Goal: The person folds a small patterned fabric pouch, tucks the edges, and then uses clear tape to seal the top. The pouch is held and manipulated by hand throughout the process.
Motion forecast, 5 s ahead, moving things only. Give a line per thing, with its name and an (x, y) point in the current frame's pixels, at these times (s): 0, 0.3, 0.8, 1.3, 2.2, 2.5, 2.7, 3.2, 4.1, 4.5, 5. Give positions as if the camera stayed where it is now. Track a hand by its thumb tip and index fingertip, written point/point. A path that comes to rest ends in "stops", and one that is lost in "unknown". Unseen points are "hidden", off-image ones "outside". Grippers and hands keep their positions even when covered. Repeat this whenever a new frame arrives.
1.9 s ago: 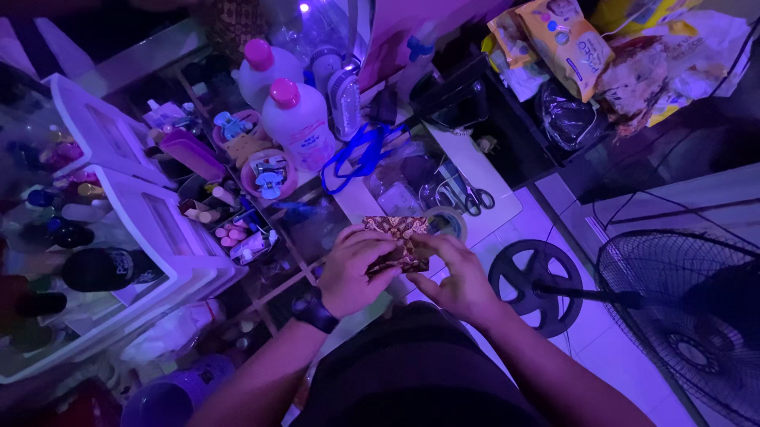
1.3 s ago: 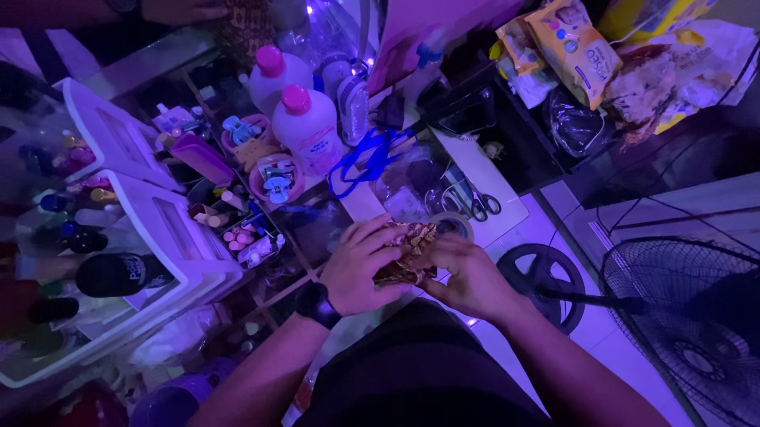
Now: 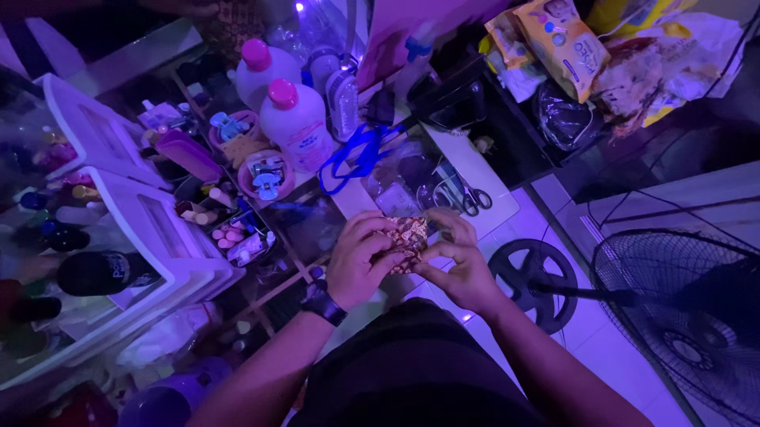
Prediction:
small patterned batik pouch: (404, 242) (405, 246) (405, 253) (389, 249) (385, 248) (392, 246) stops
left hand: (400, 258)/(387, 249) (399, 259)/(388, 250) (396, 260)/(389, 252) (386, 265)/(378, 256) (373, 276)/(365, 236) (390, 275)/(393, 249) (394, 267)/(390, 251) (392, 257)/(385, 242) (394, 245)/(367, 201) (393, 236)/(369, 202) (389, 231)/(366, 201)
right hand: (414, 273)/(417, 263) (414, 266)/(415, 257) (402, 264)/(403, 248) (404, 258)/(415, 256) (405, 266)/(407, 255) (407, 272)/(406, 259) (406, 264)/(406, 252) (400, 248)/(397, 236) (398, 229)/(400, 208) (400, 223)/(401, 209) (401, 224)/(399, 214)

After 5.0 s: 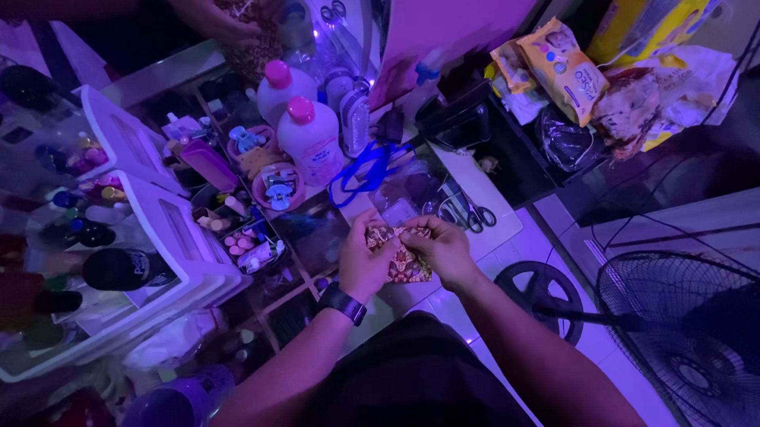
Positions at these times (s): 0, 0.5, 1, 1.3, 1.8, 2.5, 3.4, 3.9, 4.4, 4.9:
small patterned batik pouch: (400, 254) (402, 255) (417, 256) (464, 257) (460, 249) stops
roll of clear tape: hidden hidden (459, 243) (480, 244) (569, 251) (568, 256) (597, 260) (590, 269) (593, 262) (599, 252)
left hand: (395, 241)/(375, 211) (383, 240)/(358, 208) (391, 245)/(368, 211) (469, 263)/(450, 224) (598, 287)/(587, 218) (535, 236)/(539, 227) (630, 286)/(581, 219) (582, 269)/(562, 230) (602, 270)/(565, 234) (620, 268)/(576, 204)
right hand: (407, 235)/(405, 225) (425, 233)/(429, 219) (464, 290)/(459, 259) (486, 268)/(490, 257) (594, 256)/(567, 251) (609, 285)/(589, 256) (629, 278)/(607, 258) (623, 298)/(599, 254) (642, 278)/(598, 227) (629, 273)/(605, 251)

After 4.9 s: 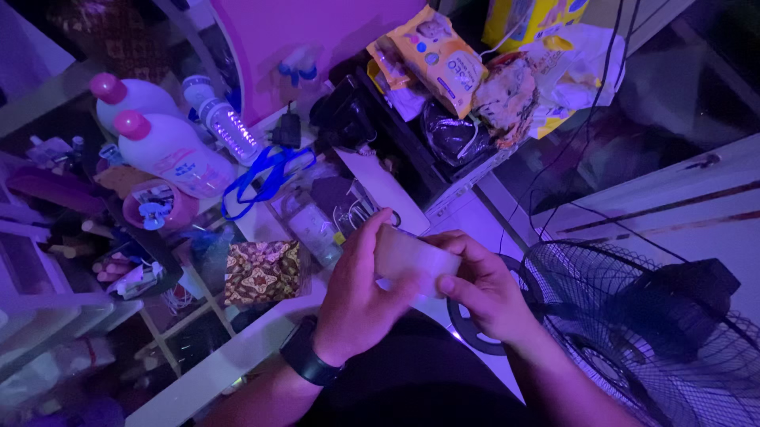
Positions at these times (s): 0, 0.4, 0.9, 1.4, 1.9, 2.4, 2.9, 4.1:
roll of clear tape: (416, 260) (404, 258) (412, 266) (408, 265) (404, 249) (393, 263) (399, 261) (412, 280)
left hand: (422, 277)/(384, 213) (391, 264)/(382, 211) (411, 277)/(391, 212) (396, 256)/(395, 225) (412, 276)/(381, 209) (356, 238)/(386, 229) (372, 235)/(385, 222) (400, 290)/(402, 256)
right hand: (443, 280)/(431, 257) (446, 275)/(428, 246) (448, 280)/(430, 269) (439, 277)/(420, 249) (435, 264)/(425, 236) (403, 318)/(398, 258) (415, 317)/(421, 299) (442, 291)/(427, 270)

